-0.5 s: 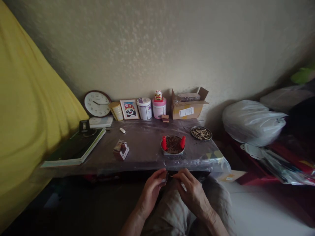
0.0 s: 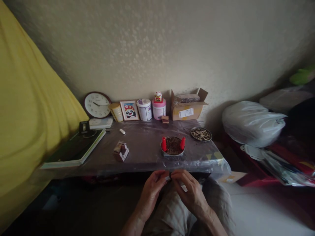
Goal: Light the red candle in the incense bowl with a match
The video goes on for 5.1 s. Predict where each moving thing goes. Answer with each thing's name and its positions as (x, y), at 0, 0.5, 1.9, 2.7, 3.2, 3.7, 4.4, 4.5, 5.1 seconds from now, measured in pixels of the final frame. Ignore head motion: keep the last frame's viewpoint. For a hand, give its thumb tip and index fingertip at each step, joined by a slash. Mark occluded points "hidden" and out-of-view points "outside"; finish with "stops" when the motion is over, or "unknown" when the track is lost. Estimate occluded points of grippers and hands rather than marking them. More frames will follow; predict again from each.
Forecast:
small matchbox: (167, 177) (167, 173) (154, 172) (149, 173) (147, 172) stops
wooden matchstick: (170, 175) (172, 170) (186, 152) (178, 148) (171, 143) (169, 140) (167, 138) stops
left hand: (165, 177)/(166, 172) (164, 173)/(165, 169) (151, 172)/(152, 171) (147, 172)/(149, 170) (145, 172)/(147, 170) stops
right hand: (176, 179)/(171, 180) (177, 175)/(173, 172) (191, 155)/(188, 156) (182, 149)/(181, 149) (176, 145)/(175, 146) (173, 142)/(172, 143) (170, 139)/(170, 140) stops

